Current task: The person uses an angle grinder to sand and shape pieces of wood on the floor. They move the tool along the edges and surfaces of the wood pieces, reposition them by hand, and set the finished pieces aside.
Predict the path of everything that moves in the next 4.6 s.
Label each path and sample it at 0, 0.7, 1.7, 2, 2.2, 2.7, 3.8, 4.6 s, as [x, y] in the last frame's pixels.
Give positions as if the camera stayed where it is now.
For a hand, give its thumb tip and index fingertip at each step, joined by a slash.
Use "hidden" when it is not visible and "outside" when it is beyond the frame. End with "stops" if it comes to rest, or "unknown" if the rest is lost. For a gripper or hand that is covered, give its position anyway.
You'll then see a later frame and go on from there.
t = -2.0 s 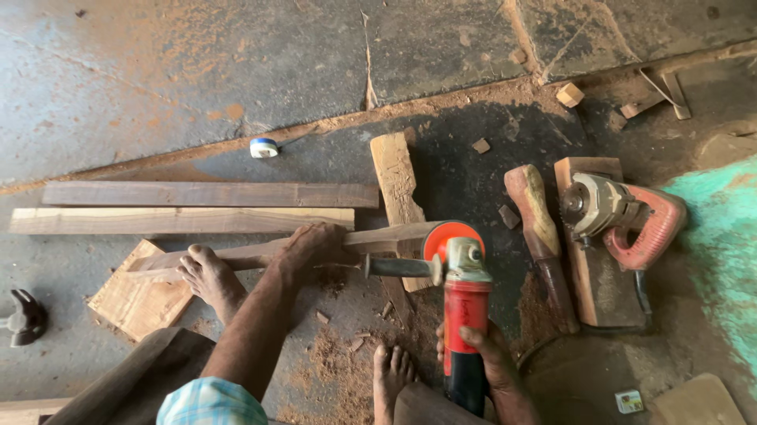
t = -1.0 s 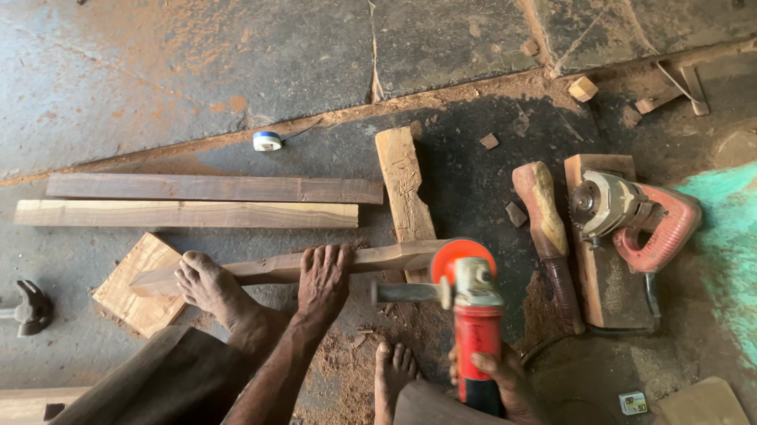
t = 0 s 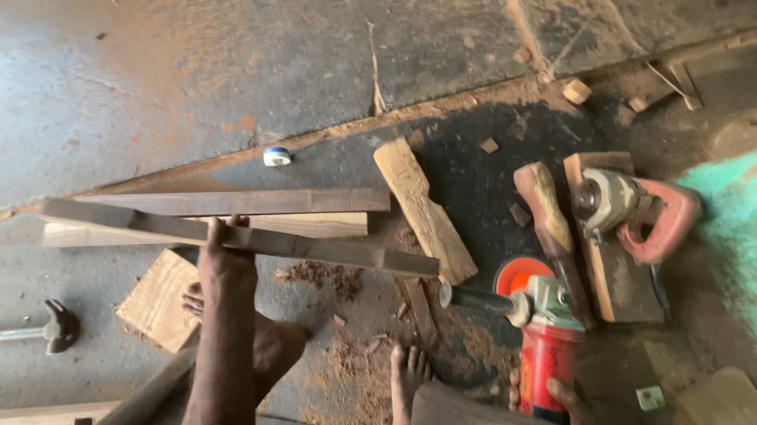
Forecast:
red angle grinder: [549, 333] [503, 316] [489, 309] [436, 311] [386, 310] [375, 309] stops
shaped dark wooden leg: [246, 238] [315, 267] [317, 283] stops
left hand: [214, 225]/[223, 224] [325, 259]/[340, 297] [412, 295]/[407, 296] [363, 318]/[355, 328] [325, 329]/[317, 330] [317, 330]/[308, 329] stops
right hand: [552, 390]/[526, 361] [506, 354]/[485, 346] [499, 352]/[485, 340] [447, 351]/[441, 339] [393, 342]/[394, 329] [381, 341]/[387, 334] [379, 343]/[385, 333] [379, 348]/[385, 338]

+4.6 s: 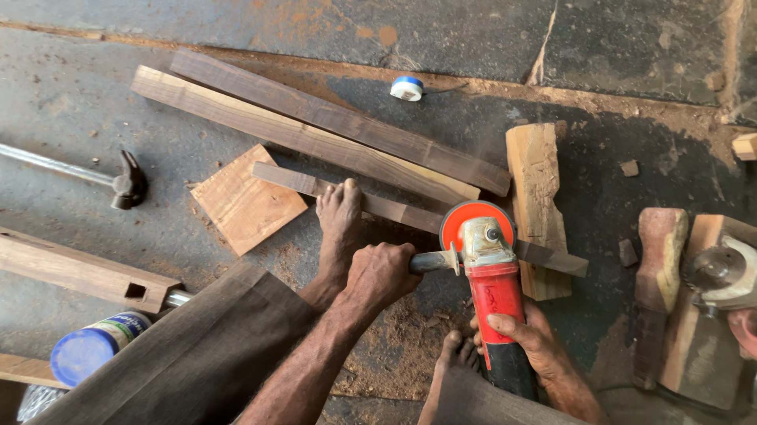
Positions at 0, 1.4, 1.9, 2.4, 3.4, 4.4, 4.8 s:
red angle grinder: [492, 277] [499, 285] [499, 285] [501, 288] [508, 283] [498, 280] [506, 282]
right hand: [499, 318]/[484, 302] [503, 327]/[489, 312] [503, 328]/[489, 307] [507, 333]/[491, 316] [514, 325]/[495, 313] [507, 322]/[490, 302] [514, 321]/[496, 305]

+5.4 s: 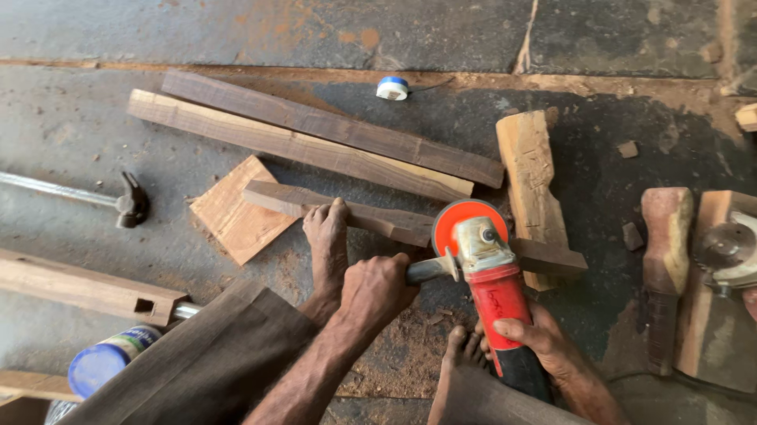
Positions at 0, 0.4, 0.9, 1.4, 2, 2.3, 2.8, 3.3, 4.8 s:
red angle grinder: [492, 281] [507, 287] [543, 306] [553, 314] [594, 331] [588, 326] [564, 312] [521, 302] [590, 326]
left hand: [412, 274]/[402, 274] [425, 280]/[417, 276] [451, 286]/[441, 287] [469, 295]/[454, 295] [504, 307]/[487, 306] [498, 306]/[484, 300] [474, 296]/[464, 291] [440, 286]/[430, 285] [504, 293]/[494, 289]
right hand: [504, 321]/[489, 298] [519, 329]/[501, 315] [554, 356]/[532, 336] [569, 361]/[545, 342] [600, 377]/[577, 360] [594, 372]/[570, 356] [572, 357]/[548, 341] [534, 343]/[513, 329] [603, 373]/[570, 351]

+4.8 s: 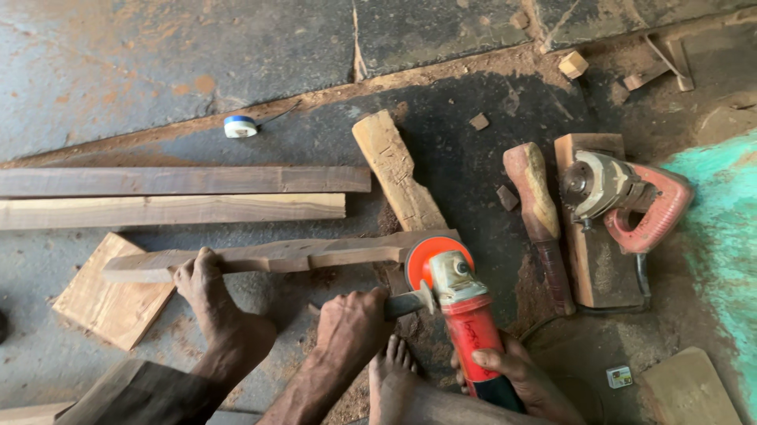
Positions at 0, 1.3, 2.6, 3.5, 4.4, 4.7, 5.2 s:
red angle grinder: [466, 312] [511, 318] [456, 291] [498, 302] [491, 304] [510, 309] [491, 314]
shaped dark wooden leg: [287, 256] [287, 256] [287, 256] [287, 256] [280, 252] [281, 247] [284, 240]
left hand: [387, 307]/[380, 306] [426, 301]/[412, 303] [385, 275]/[373, 282] [427, 288]/[410, 285] [327, 254]/[332, 230] [329, 246]/[328, 228] [335, 247]/[327, 228]
right hand: [479, 354]/[462, 340] [523, 364]/[497, 344] [467, 331]/[448, 318] [507, 344]/[485, 329] [498, 347]/[478, 342] [517, 354]/[486, 340] [503, 352]/[467, 340]

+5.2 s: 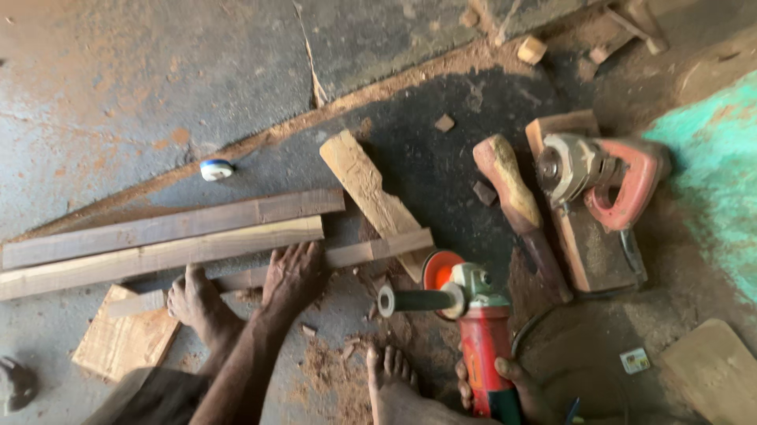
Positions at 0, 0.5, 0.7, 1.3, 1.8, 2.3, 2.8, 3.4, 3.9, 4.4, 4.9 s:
red angle grinder: [484, 321] [477, 323] [466, 324] [469, 308] [486, 322] [473, 328] [456, 312] [453, 330] [467, 316] [458, 314] [490, 337]
left hand: [327, 273]/[316, 256] [340, 267]/[318, 249] [340, 267]/[317, 255] [339, 270]/[310, 262] [339, 274]/[319, 253] [341, 284]/[324, 253] [394, 298]/[383, 291] [381, 314]/[375, 307] [392, 293]/[385, 287] [390, 298]/[411, 282] [338, 279]/[332, 258]
right hand: [498, 360]/[465, 351] [488, 366]/[460, 351] [475, 370]/[453, 347] [473, 352]/[459, 333] [491, 367]/[473, 350] [477, 375]/[465, 348] [465, 352]/[451, 337] [461, 371]/[450, 355] [477, 354]/[449, 346] [475, 353]/[439, 336] [505, 378]/[467, 360]

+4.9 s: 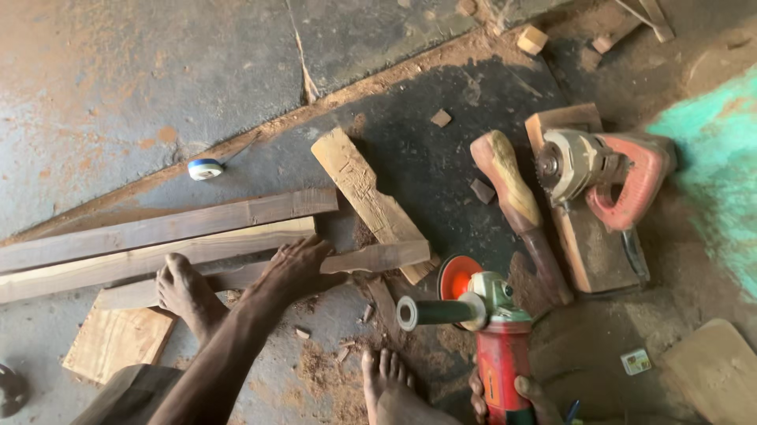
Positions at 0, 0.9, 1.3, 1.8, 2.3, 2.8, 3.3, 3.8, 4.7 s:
red angle grinder: [500, 333] [492, 311] [485, 306] [461, 290] [498, 304] [467, 292] [463, 287] [483, 292] [478, 302]
shaped dark wooden leg: [267, 274] [279, 262] [273, 262] [266, 263] [266, 264] [267, 262] [270, 260] [266, 259] [272, 261]
left hand: [341, 274]/[334, 253] [356, 258]/[330, 246] [355, 263]/[336, 253] [353, 260]/[325, 248] [356, 260]/[326, 248] [354, 258]/[327, 244] [352, 255]/[328, 245] [353, 255]/[327, 241] [338, 244]/[329, 241]
right hand: [516, 376]/[476, 356] [505, 360]/[469, 344] [486, 349]/[466, 330] [459, 330]/[446, 315] [495, 345]/[475, 336] [468, 331]/[452, 323] [466, 327]/[450, 315] [500, 327]/[463, 315] [497, 342]/[457, 337]

